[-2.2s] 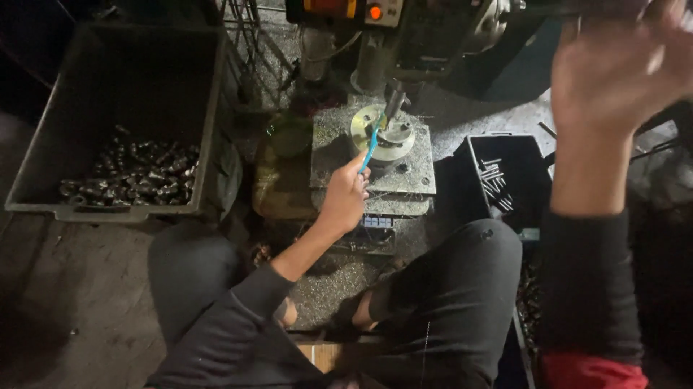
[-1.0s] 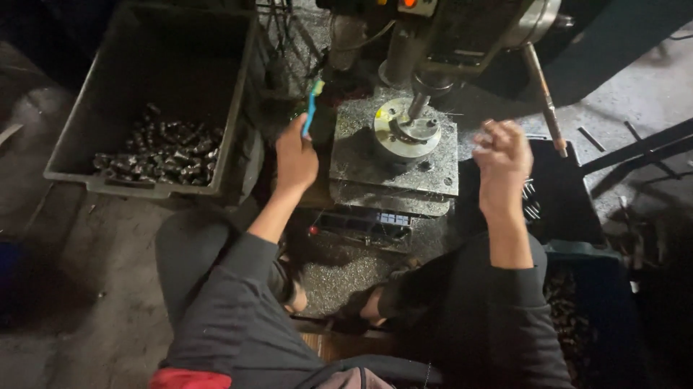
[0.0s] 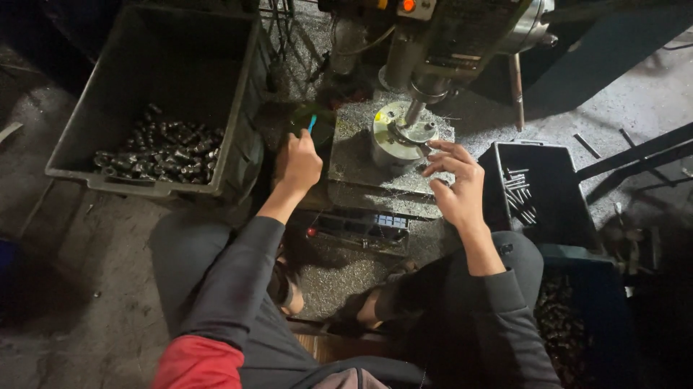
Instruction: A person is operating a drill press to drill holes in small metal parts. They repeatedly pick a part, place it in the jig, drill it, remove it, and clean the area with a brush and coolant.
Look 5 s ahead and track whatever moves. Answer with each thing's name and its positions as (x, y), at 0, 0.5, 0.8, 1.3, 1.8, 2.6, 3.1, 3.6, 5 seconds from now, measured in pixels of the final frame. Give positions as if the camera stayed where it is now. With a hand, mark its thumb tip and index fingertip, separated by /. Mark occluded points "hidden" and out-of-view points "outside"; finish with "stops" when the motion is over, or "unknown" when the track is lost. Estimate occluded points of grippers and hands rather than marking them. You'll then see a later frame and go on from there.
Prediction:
blue toothbrush: (311, 126) (307, 146) stops
small metal part: hidden hidden hidden hidden (199, 87) (321, 124) (324, 122) (331, 130) hidden
left hand: (309, 149)/(305, 128) (216, 101)/(191, 85) (157, 134)/(152, 131) (152, 136)/(148, 132) (196, 86)/(185, 66) (327, 130)/(326, 114) (333, 131)/(328, 106) (338, 129)/(330, 103) (390, 141)/(407, 120)
right hand: (439, 182)/(425, 177) (443, 183)/(428, 176) (443, 183)/(428, 174) (445, 176)/(430, 172) (442, 173)/(438, 154) (434, 170)/(441, 149) (432, 145)/(439, 118) (421, 155)/(425, 119) (419, 209)/(431, 194)

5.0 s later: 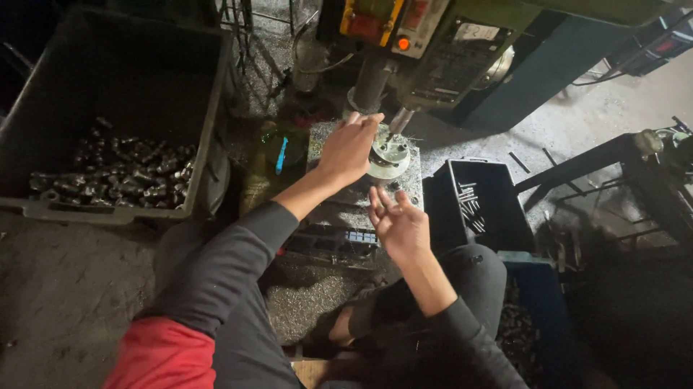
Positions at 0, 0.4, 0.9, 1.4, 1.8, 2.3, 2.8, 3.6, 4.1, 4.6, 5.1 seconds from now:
small metal part: (386, 146) (384, 146) (385, 149) (540, 281) hidden hidden hidden hidden hidden hidden hidden
left hand: (360, 150)/(375, 130) (380, 159)/(384, 142) (382, 152)/(377, 142) (521, 277)/(526, 250) (385, 220)/(402, 210) (330, 203)/(341, 184) (333, 197)/(342, 184) (336, 200)/(342, 190) (342, 201)/(342, 192) stops
right hand: (391, 212)/(400, 198) (383, 211)/(406, 194) (393, 202)/(408, 186) (395, 252)/(389, 236) (387, 244)/(396, 200) (391, 171)/(414, 125) (378, 200)/(374, 160) (369, 203)/(368, 154) (371, 189)/(377, 154) (366, 191)/(373, 155) (380, 167)/(385, 153)

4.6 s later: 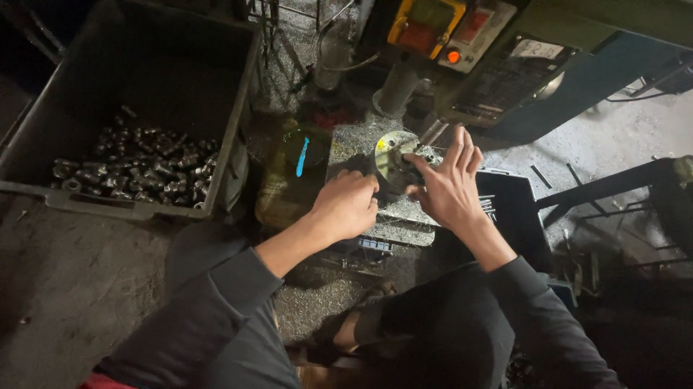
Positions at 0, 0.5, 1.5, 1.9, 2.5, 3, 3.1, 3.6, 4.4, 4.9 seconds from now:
small metal part: hidden hidden hidden hidden hidden hidden hidden hidden (375, 166) (420, 147)
left hand: (373, 203)/(372, 195) (374, 204)/(374, 196) (375, 205)/(374, 198) (375, 204)/(376, 199) (377, 203)/(376, 195) (377, 202)/(376, 194) (377, 202)/(376, 193) (373, 202)/(377, 194) (364, 175)/(382, 157) (415, 156)/(428, 119)
right hand: (400, 193)/(409, 157) (415, 170)/(421, 156) (411, 170)/(420, 157) (409, 188)/(412, 158) (407, 170)/(414, 165) (403, 177)/(413, 162) (401, 176)/(412, 163) (406, 173)/(420, 162) (392, 199)/(400, 178) (441, 189)/(451, 180)

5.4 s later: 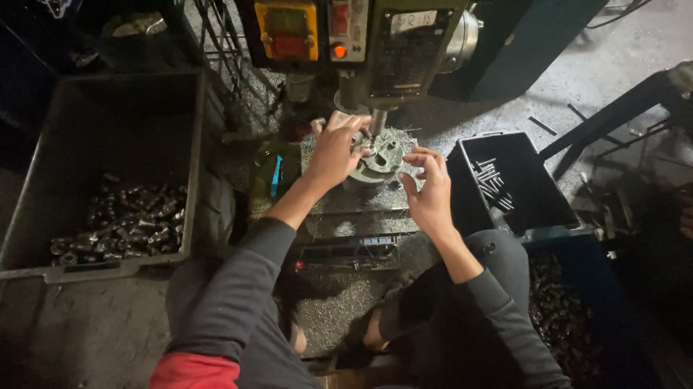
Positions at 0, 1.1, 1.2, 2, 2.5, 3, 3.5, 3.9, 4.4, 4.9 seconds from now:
blue toothbrush: (276, 175) (276, 175) (276, 175) (270, 173) (266, 171) (268, 162) (266, 169) (255, 146) (259, 139) (298, 154)
thin steel locking pin: (412, 165) (413, 168) (415, 166) (395, 162) (382, 167) hidden hidden hidden hidden hidden
left hand: (369, 153)/(371, 118) (377, 155)/(375, 134) (377, 154)/(377, 130) (311, 130)/(311, 116) (270, 178)/(244, 164) (279, 186)/(260, 166) (261, 191)/(264, 185) (255, 177)/(254, 160) (261, 182)/(250, 154) (298, 180)/(299, 158)
right hand: (401, 173)/(407, 161) (407, 171)/(412, 162) (407, 169)/(413, 161) (379, 169)/(408, 160) (363, 170)/(394, 160) (379, 165)/(401, 157) (387, 163)/(396, 159) (389, 164)/(393, 162) (391, 162)/(393, 158) (469, 75)/(484, 68)

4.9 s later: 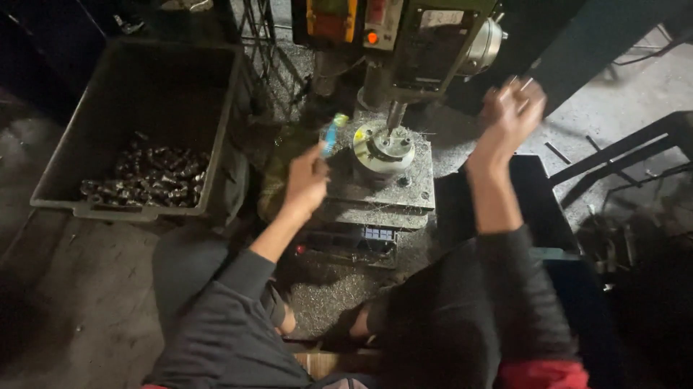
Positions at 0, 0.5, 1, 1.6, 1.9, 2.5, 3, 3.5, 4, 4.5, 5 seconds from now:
blue toothbrush: (330, 138) (374, 153) (372, 154) (300, 150) (298, 151) (309, 159) stops
drill press feed handle: hidden hidden (508, 73) (506, 118) (500, 131) (481, 117) stops
left hand: (324, 165)/(327, 145) (366, 172)/(366, 153) (367, 176)/(368, 151) (289, 165)/(296, 159) (292, 173)/(294, 164) (321, 152)/(289, 130) (356, 136)/(347, 122) (364, 143)/(355, 128) (361, 145)/(353, 133) (358, 144)/(352, 135) (356, 143)/(353, 138)
right hand: (500, 88)/(516, 83) (608, 31)/outside (536, 152)/(569, 125) (494, 182)/(522, 179) (480, 191)/(511, 171) (436, 184)/(445, 167) (449, 176)/(461, 160) (441, 179)/(448, 158) (436, 180)/(438, 161) (421, 178)/(426, 153) (399, 192)/(409, 161)

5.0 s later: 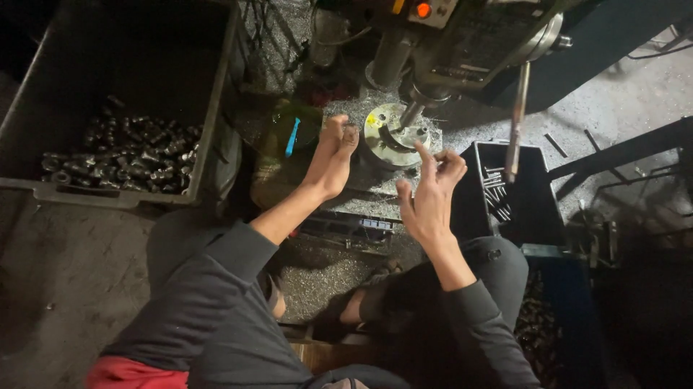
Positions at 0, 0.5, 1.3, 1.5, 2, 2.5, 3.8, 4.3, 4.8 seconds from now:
small metal part: (401, 131) (401, 131) (401, 131) (401, 131) (401, 131) (401, 131) (401, 131) (424, 146) (438, 189)
left hand: (352, 122)/(348, 115) (346, 119)/(344, 117) (350, 115)/(348, 125) (348, 116)/(346, 125) (346, 117)/(341, 119) (367, 133)/(371, 125) (388, 155)/(399, 99) (415, 150)/(408, 102) (440, 190)/(433, 171)
right hand: (398, 181)/(410, 146) (403, 187)/(416, 159) (356, 205)/(359, 168) (356, 200)/(361, 160) (350, 180)/(360, 139) (419, 184)/(404, 178) (411, 210)/(439, 187) (415, 210)/(437, 187) (398, 236)/(403, 217)

